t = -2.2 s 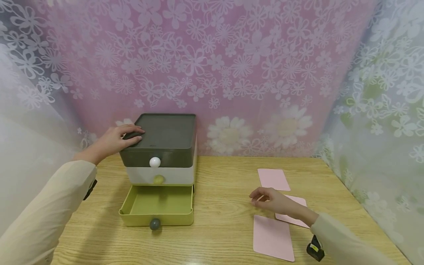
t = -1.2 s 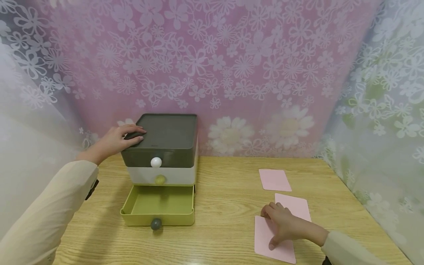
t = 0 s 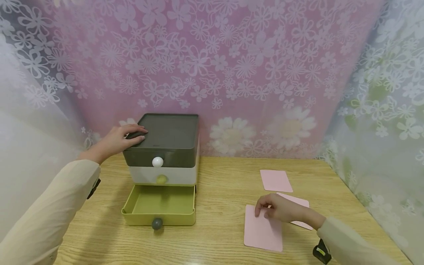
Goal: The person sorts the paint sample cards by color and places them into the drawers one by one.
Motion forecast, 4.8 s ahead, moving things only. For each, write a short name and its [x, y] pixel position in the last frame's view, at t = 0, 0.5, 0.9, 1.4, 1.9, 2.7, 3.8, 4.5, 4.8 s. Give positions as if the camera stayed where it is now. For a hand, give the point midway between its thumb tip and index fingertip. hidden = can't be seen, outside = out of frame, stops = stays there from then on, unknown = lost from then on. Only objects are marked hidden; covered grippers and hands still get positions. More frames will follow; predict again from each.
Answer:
pink paint sample card: [263, 228] [241, 201] [214, 199] [178, 208] [162, 200] [164, 201] stops
right hand: [265, 214] [252, 195] [229, 196] [196, 204] [178, 199] [177, 200] [216, 189] [279, 193] [291, 196]

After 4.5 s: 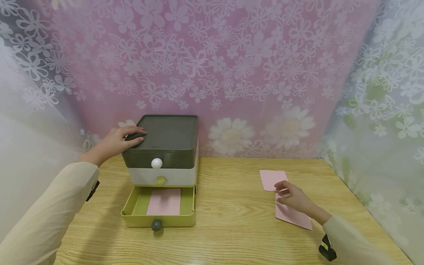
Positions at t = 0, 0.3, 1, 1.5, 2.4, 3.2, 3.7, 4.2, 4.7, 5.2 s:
pink paint sample card: [293, 212] [293, 212] [294, 211] [293, 213] [266, 201] [198, 206] [163, 207] [160, 201] stops
right hand: [278, 193] [290, 197] [292, 206] [297, 207] [277, 194] [215, 202] [183, 204] [176, 200] stops

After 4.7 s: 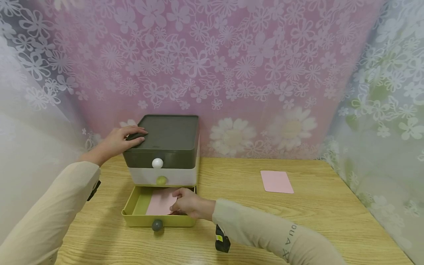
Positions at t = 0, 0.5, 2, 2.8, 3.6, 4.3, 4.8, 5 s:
pink paint sample card: [276, 182] [276, 182] [276, 182] [277, 182] [279, 184] [275, 186] [252, 188] [240, 194]
right hand: [176, 203] [177, 201] [265, 177] [275, 178] [281, 180] [283, 179] [261, 183] [250, 188]

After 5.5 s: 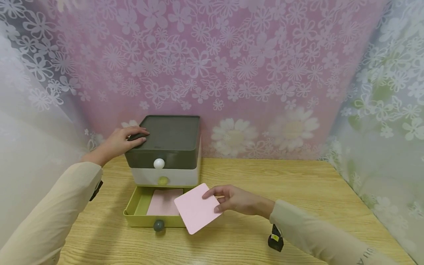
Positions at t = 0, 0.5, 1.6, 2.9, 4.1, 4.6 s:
pink paint sample card: [198, 208] [168, 207] [165, 202] [165, 202] [165, 202] [168, 192]
yellow-green drawer with dark knob: [162, 208] [162, 208] [162, 208] [162, 208] [162, 207] [166, 195]
right hand: [213, 204] [184, 207] [177, 206] [166, 215] [162, 226] [167, 208]

